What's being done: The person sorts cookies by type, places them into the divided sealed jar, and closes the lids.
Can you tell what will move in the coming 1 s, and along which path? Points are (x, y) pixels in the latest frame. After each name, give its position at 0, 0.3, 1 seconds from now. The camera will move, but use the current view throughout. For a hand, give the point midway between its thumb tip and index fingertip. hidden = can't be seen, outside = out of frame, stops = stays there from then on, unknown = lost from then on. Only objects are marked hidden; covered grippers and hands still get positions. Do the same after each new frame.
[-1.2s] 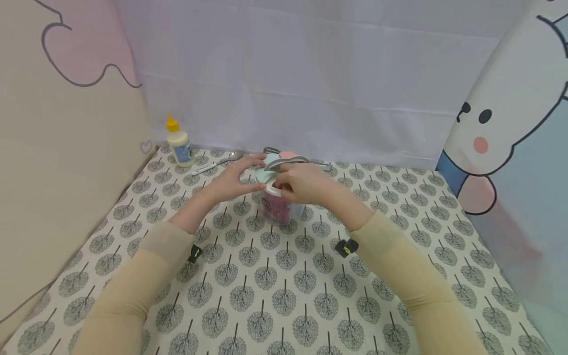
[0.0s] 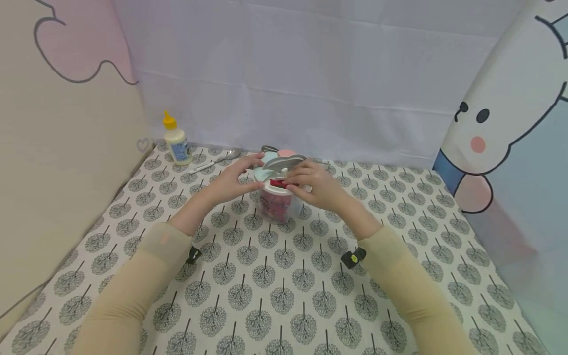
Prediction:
pale blue-gray jar lid flap: (285, 163) (285, 162) (287, 181)
left hand: (263, 174) (263, 174) (273, 186)
right hand: (285, 185) (283, 196) (300, 181)

